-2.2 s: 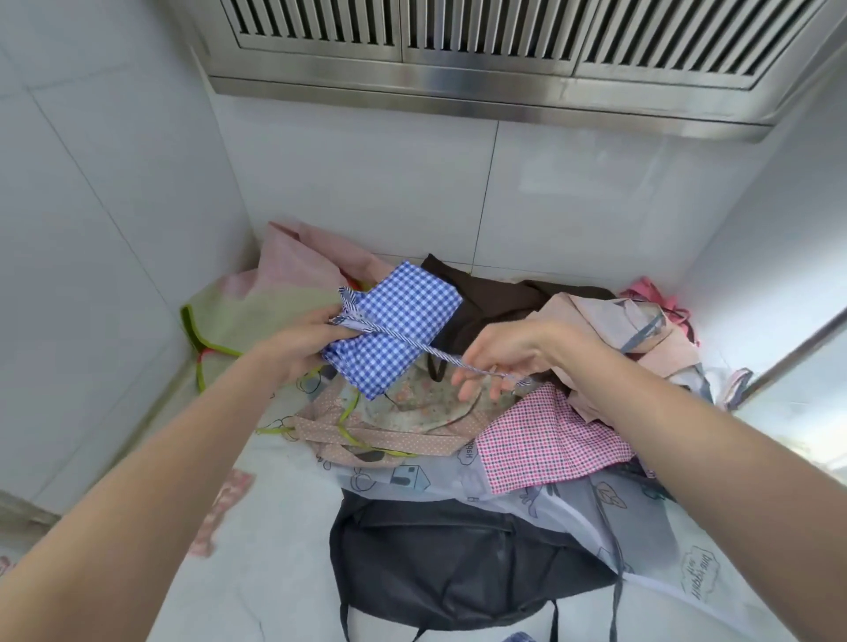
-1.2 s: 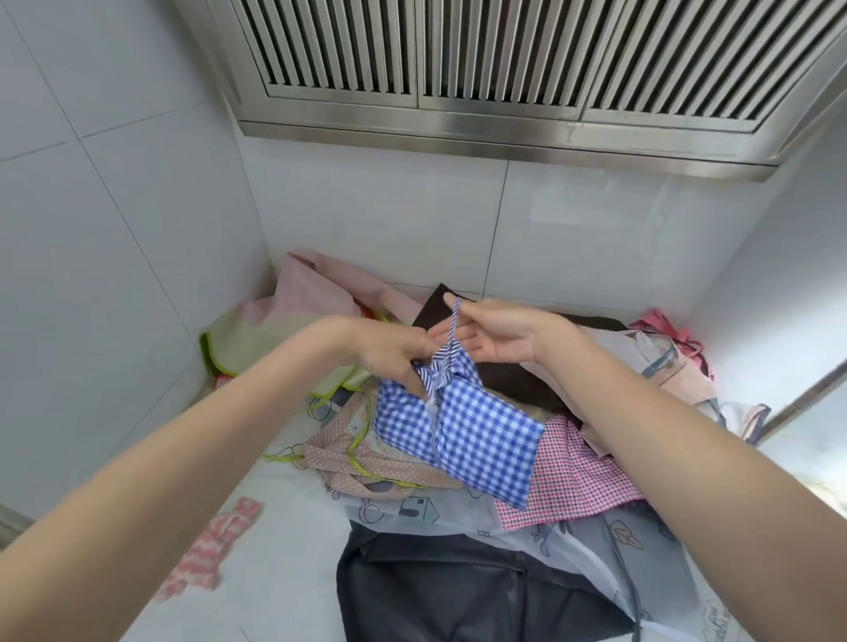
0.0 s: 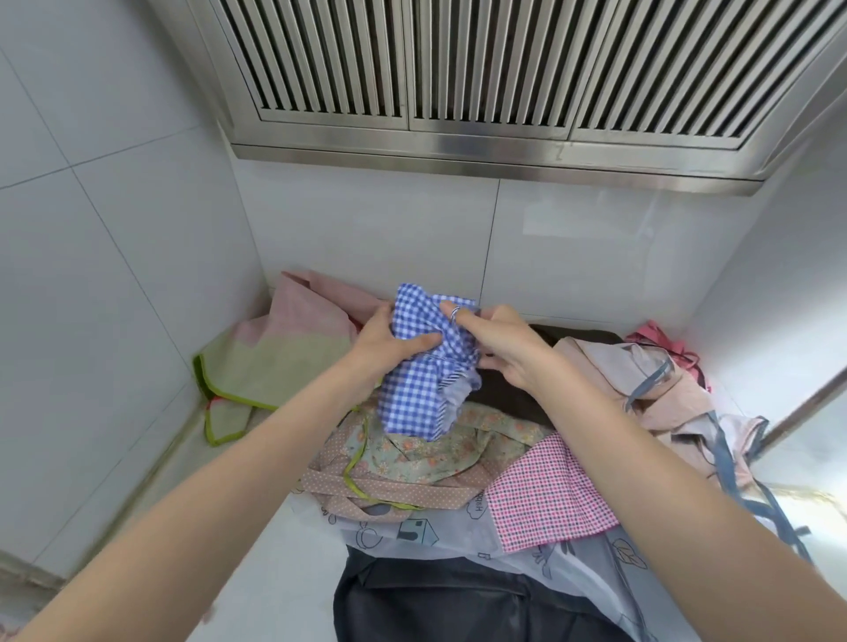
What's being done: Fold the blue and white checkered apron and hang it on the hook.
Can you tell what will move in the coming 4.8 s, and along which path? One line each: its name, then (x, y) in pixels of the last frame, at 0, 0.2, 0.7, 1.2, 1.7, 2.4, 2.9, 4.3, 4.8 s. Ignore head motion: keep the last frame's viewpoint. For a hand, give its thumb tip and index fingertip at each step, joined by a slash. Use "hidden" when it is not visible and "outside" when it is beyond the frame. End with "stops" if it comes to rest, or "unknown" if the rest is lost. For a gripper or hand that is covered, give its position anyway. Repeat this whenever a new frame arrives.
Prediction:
blue and white checkered apron: (429, 363) (429, 375) (477, 392) (509, 388) (540, 380) (482, 340) (431, 304) (472, 364) (558, 339)
left hand: (445, 341)/(416, 310) (451, 347)/(426, 327) (438, 318)/(463, 312) (460, 338)/(448, 341) (467, 345)/(455, 340) (493, 332)/(485, 330) (427, 301)/(426, 306) (470, 360)/(471, 316) (555, 337)/(570, 277)
right hand: (433, 306)/(446, 329) (420, 336)/(446, 344) (444, 362)/(437, 319) (484, 346)/(482, 327) (510, 334)/(506, 311) (473, 283)/(486, 274) (512, 269)/(518, 266) (479, 326)/(484, 333) (588, 292)/(600, 294)

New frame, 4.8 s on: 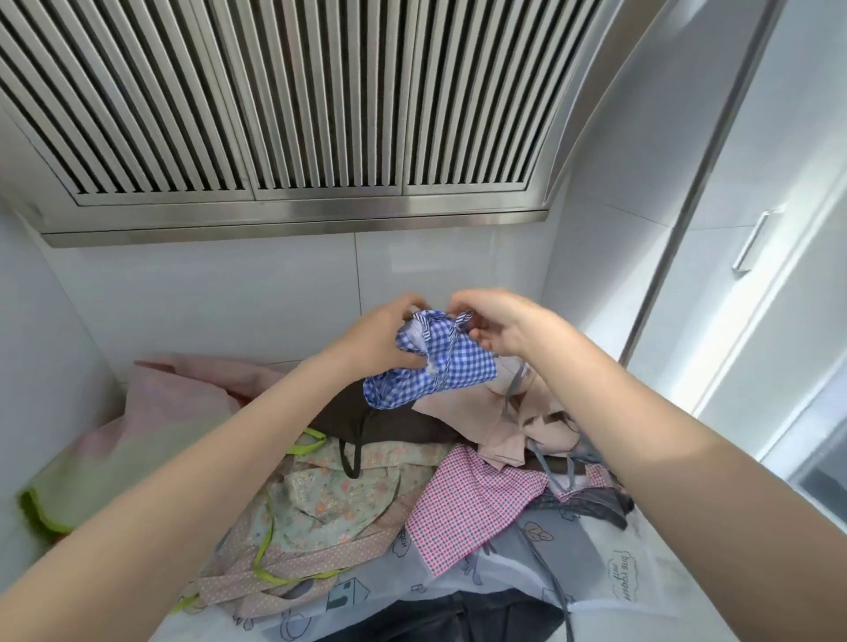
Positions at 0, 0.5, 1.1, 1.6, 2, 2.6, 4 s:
blue and white checkered apron: (433, 363) (618, 338) outside outside outside outside hidden
pink apron with blue-grey straps: (500, 413) (500, 413) hidden hidden hidden hidden (534, 404)
left hand: (429, 361)/(430, 308) (596, 319)/(612, 299) outside outside outside outside (489, 405)/(496, 407)
right hand: (446, 318)/(455, 317) (623, 266)/(637, 264) outside outside outside outside (527, 394)/(519, 403)

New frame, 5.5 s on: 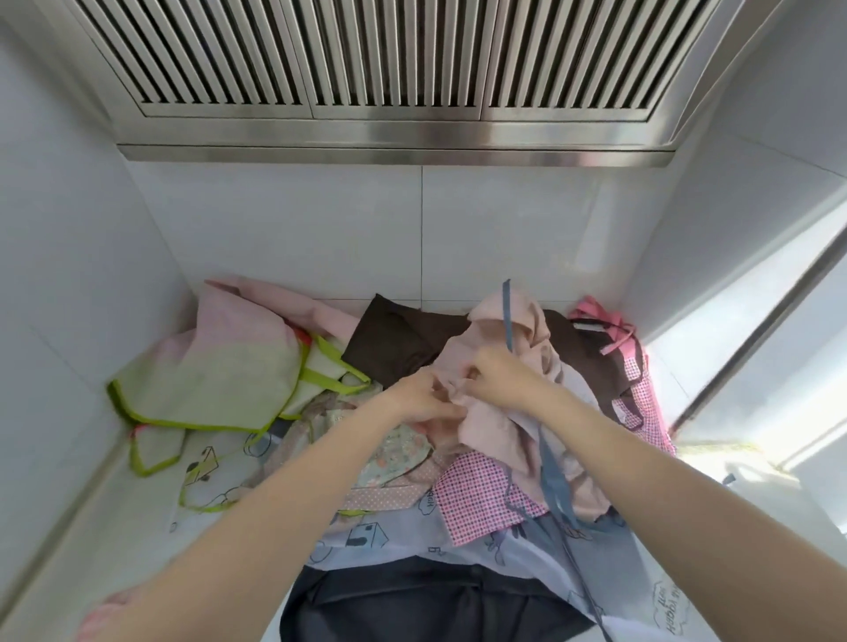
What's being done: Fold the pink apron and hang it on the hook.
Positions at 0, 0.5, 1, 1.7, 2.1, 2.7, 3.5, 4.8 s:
pink apron with blue-grey straps: (510, 404) (323, 407) (291, 449) (229, 282) (220, 342) (308, 265) (348, 444) (378, 467)
left hand: (465, 407)/(451, 400) (300, 284)/(279, 271) (289, 294)/(278, 261) outside outside outside/(136, 241) (362, 428)/(364, 369) outside/(373, 547)
right hand: (461, 382)/(471, 397) (358, 243)/(362, 237) (211, 233)/(249, 243) outside (310, 33)/(346, 53) outside (439, 389)/(461, 330) (454, 477)/(439, 446)

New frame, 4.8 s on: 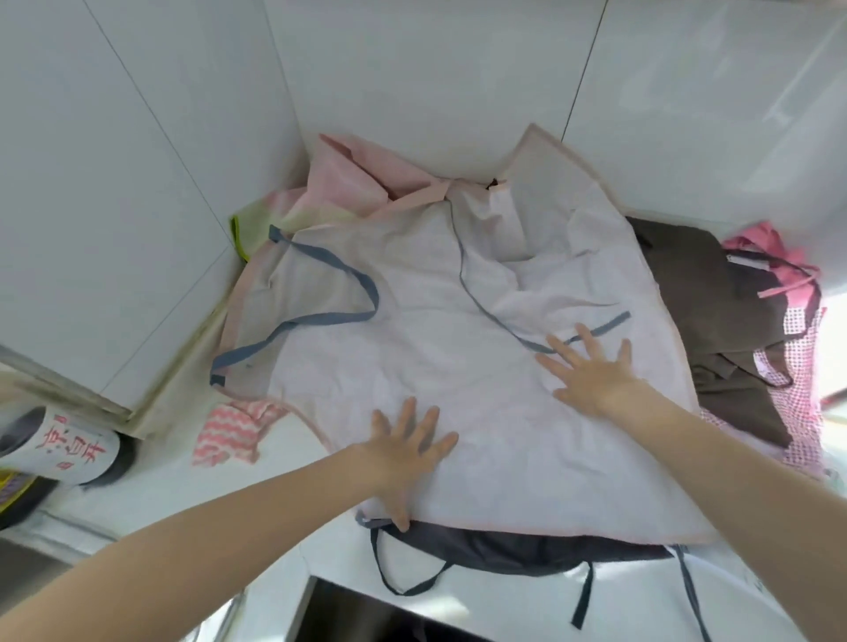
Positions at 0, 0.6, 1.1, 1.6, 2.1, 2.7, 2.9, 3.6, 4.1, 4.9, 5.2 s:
pink apron with blue-grey straps: (470, 357) (464, 347) (454, 306) (461, 307) (444, 303) (453, 340) (463, 342) (474, 349) (461, 356) (475, 351) (468, 348)
left hand: (403, 522)/(454, 427) (378, 428)/(363, 423) (337, 364)/(331, 369) (440, 410)/(449, 372) (384, 361)/(380, 365) (419, 413)/(443, 385) (421, 409)/(445, 377) (348, 349)/(387, 341) (353, 343)/(349, 346) (420, 342)/(443, 313) (442, 320)/(461, 312)
right hand: (547, 386)/(535, 354) (477, 457)/(489, 454) (510, 326)/(503, 316) (485, 335)/(486, 309) (542, 359)/(538, 345) (503, 453)/(495, 387) (573, 479)/(515, 405) (485, 369)/(477, 358) (402, 333)/(398, 341) (458, 363)/(445, 360) (459, 321)/(459, 324)

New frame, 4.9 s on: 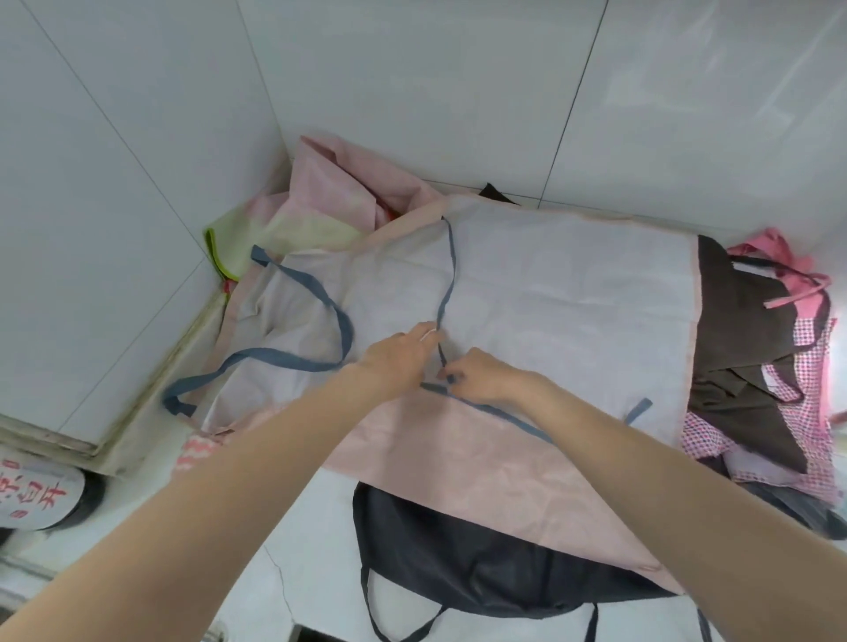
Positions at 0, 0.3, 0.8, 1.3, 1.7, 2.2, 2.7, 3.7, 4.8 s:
pink apron with blue-grey straps: (470, 368) (462, 367) (463, 343) (469, 345) (437, 393) (436, 391) (451, 371) (448, 378) (462, 375)
left hand: (411, 361)/(435, 328) (434, 336)/(454, 326) (428, 221)/(425, 188) (384, 202)/(384, 205) (346, 307)/(353, 302) (455, 294)/(487, 273) (478, 264)/(470, 275) (419, 348)/(421, 334) (313, 356)/(318, 332)
right hand: (452, 382)/(438, 377) (452, 339)/(453, 342) (588, 242)/(598, 225) (613, 219)/(616, 206) (563, 401)/(569, 394) (616, 312)/(617, 318) (663, 247)/(648, 242) (514, 406)/(526, 386) (379, 341)/(355, 314)

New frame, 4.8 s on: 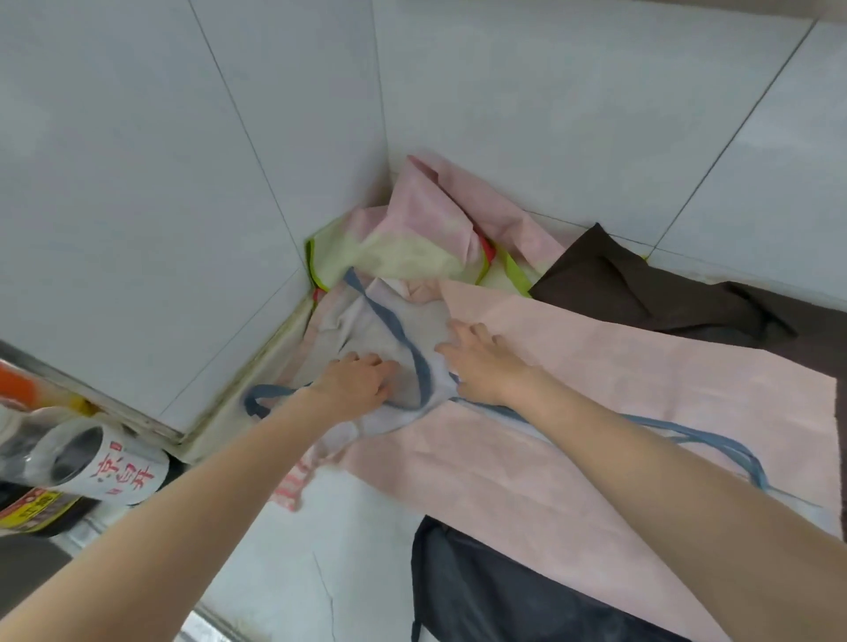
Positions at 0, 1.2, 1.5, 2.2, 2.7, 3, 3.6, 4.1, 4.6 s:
pink apron with blue-grey straps: (543, 430) (564, 438) (566, 436) (566, 433) (551, 439) (557, 441) (547, 488) (539, 496) (545, 495)
left hand: (389, 380)/(395, 355) (428, 271)/(424, 272) (458, 268)/(440, 282) (435, 247)/(453, 226) (558, 332)/(586, 297) (547, 295)/(556, 293) (487, 468)/(495, 478) (488, 531)/(495, 513) (505, 540)/(515, 538)
right hand: (459, 378)/(438, 345) (672, 352)/(660, 337) (526, 320)/(530, 276) (551, 337)/(553, 294) (719, 399)/(728, 359) (743, 421)/(753, 388) (763, 558)/(736, 521) (651, 632)/(668, 600) (670, 609)/(674, 615)

